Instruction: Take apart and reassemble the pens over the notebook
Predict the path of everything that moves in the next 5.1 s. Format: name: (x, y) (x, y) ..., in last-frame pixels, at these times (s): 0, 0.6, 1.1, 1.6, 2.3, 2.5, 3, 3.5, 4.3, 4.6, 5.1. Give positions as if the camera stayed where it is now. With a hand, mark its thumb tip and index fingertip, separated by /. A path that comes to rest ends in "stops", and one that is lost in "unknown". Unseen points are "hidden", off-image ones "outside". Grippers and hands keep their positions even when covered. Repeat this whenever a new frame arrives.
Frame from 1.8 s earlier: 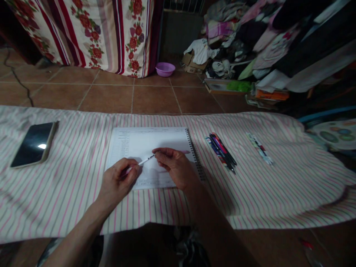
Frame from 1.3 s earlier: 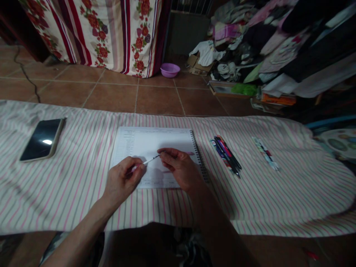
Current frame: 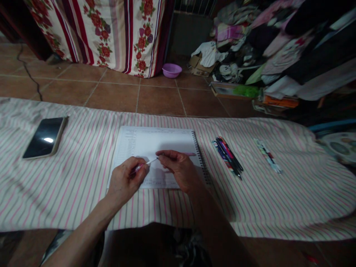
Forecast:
pink pen body with white refill: (145, 165) (146, 165) (145, 161) (144, 161) (144, 161) (144, 161) (145, 161) (145, 161) (146, 160) (144, 159) (140, 158)
left hand: (146, 166)/(145, 168) (147, 166)/(147, 167) (145, 162)/(144, 167) (144, 163)/(143, 166) (145, 163)/(143, 166) (144, 163)/(142, 166) (145, 162)/(143, 166) (145, 162)/(143, 166) (145, 163)/(142, 165) (144, 162)/(142, 165) (140, 160)/(139, 162)
right hand: (158, 157)/(155, 154) (157, 156)/(155, 154) (155, 156)/(153, 148) (155, 154)/(152, 150) (155, 154)/(152, 151) (154, 154)/(152, 150) (156, 153)/(153, 149) (157, 152)/(154, 149) (164, 148)/(162, 146) (167, 147)/(163, 146) (162, 151)/(159, 151)

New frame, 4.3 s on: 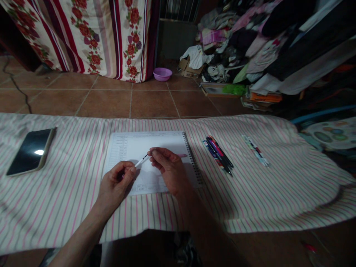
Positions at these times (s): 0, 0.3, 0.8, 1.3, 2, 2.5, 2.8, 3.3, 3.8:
pink pen body with white refill: (136, 165) (134, 165) (130, 164) (131, 168) (133, 170) (134, 171) (134, 171) (133, 172) (133, 168)
left hand: (135, 168)/(134, 171) (135, 168)/(133, 170) (131, 166)/(129, 168) (130, 172)/(129, 173) (131, 174)/(130, 174) (133, 174)/(132, 174) (132, 173)/(130, 174) (132, 174)/(132, 175) (132, 169)/(131, 173)
right hand: (153, 152)/(151, 150) (155, 150)/(153, 150) (151, 155)/(149, 155) (153, 157)/(151, 157) (151, 161)/(150, 161) (150, 162)/(149, 163) (149, 163)/(149, 164) (149, 164)/(147, 166) (159, 155)/(158, 143)

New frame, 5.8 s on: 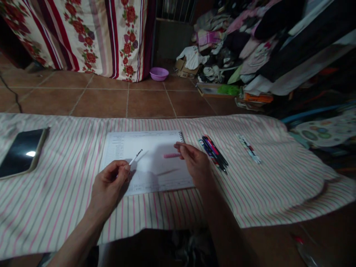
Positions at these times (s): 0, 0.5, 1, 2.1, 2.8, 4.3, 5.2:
pink pen body with white refill: (130, 163) (130, 163) (131, 163) (125, 159) (131, 159) (137, 166) (137, 166)
pink pen barrel: (172, 156) (174, 156) (170, 151) (155, 149) (165, 150) (160, 150) (157, 151)
left hand: (130, 167)/(128, 169) (131, 166)/(128, 169) (130, 166)/(128, 169) (127, 162)/(124, 164) (131, 163)/(128, 164) (138, 168)/(136, 171) (137, 168)/(136, 171)
right hand: (179, 146)/(175, 145) (177, 154)/(174, 148) (168, 153)/(167, 151) (157, 149)/(152, 147) (162, 143)/(157, 150) (160, 146)/(155, 151) (155, 149)/(152, 150)

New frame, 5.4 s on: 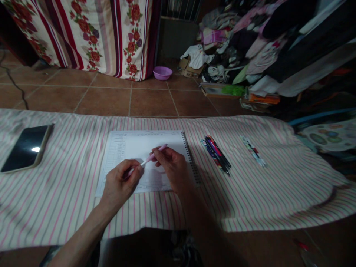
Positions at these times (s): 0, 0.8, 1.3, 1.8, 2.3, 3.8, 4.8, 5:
left hand: (140, 168)/(139, 170) (142, 167)/(140, 168) (143, 168)/(140, 167) (142, 170)/(141, 164) (143, 168)/(142, 164) (142, 170)/(143, 163) (143, 171)/(147, 163) (144, 172)/(148, 162)
right hand: (154, 149)/(152, 153) (149, 152)/(147, 156) (148, 153)/(147, 158) (150, 152)/(148, 156) (147, 155)/(149, 156) (145, 158)/(150, 159) (146, 154)/(154, 162) (146, 154)/(153, 163)

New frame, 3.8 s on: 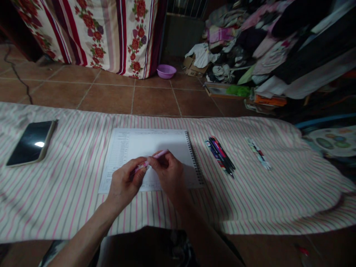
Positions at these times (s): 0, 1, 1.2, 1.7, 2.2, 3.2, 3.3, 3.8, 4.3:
right hand: (149, 157)/(153, 158) (150, 153)/(158, 161) (149, 153)/(156, 163) (147, 154)/(154, 163) (149, 156)/(149, 156) (157, 152)/(153, 148) (155, 153)/(153, 150) (155, 152)/(153, 147) (155, 151)/(154, 151)

